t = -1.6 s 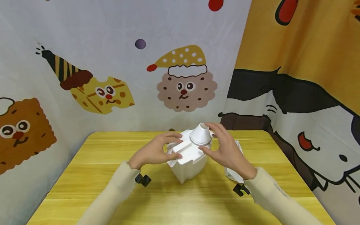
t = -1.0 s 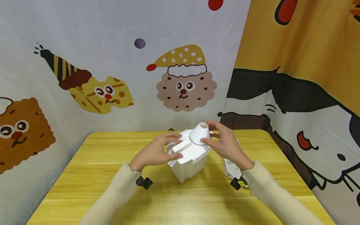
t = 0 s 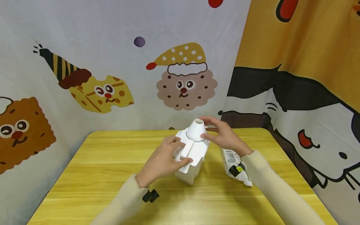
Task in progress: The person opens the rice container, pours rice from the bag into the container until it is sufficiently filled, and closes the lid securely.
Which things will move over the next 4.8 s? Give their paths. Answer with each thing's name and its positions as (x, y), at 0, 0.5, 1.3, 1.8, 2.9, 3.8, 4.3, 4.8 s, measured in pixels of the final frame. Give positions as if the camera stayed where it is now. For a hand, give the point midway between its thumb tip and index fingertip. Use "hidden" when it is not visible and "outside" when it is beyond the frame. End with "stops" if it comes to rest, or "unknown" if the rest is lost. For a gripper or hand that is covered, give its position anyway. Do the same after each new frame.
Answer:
left hand: (190, 154) (186, 157) (188, 164) (188, 165) (188, 154) (191, 158) (190, 155) (187, 141)
right hand: (201, 128) (200, 132) (200, 132) (200, 132) (200, 134) (199, 136) (199, 136) (197, 147)

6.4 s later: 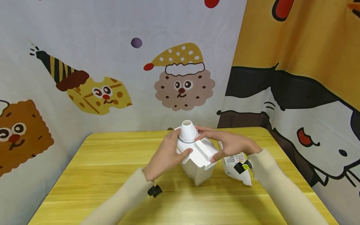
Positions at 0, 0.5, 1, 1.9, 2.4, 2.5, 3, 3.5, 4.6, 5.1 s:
left hand: (187, 140) (185, 148) (187, 158) (185, 156) (187, 157) (187, 157) (187, 157) (187, 156) (188, 154) (182, 134)

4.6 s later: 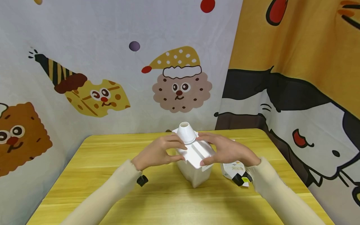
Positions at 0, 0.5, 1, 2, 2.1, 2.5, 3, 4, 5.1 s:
left hand: (185, 156) (180, 136) (181, 135) (180, 142) (179, 141) (180, 135) (181, 135) (182, 145) (184, 144)

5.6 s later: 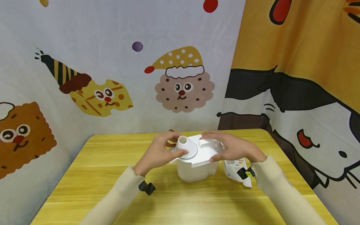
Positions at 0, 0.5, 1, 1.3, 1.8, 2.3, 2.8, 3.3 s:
left hand: (188, 147) (188, 150) (186, 149) (184, 156) (182, 159) (184, 158) stops

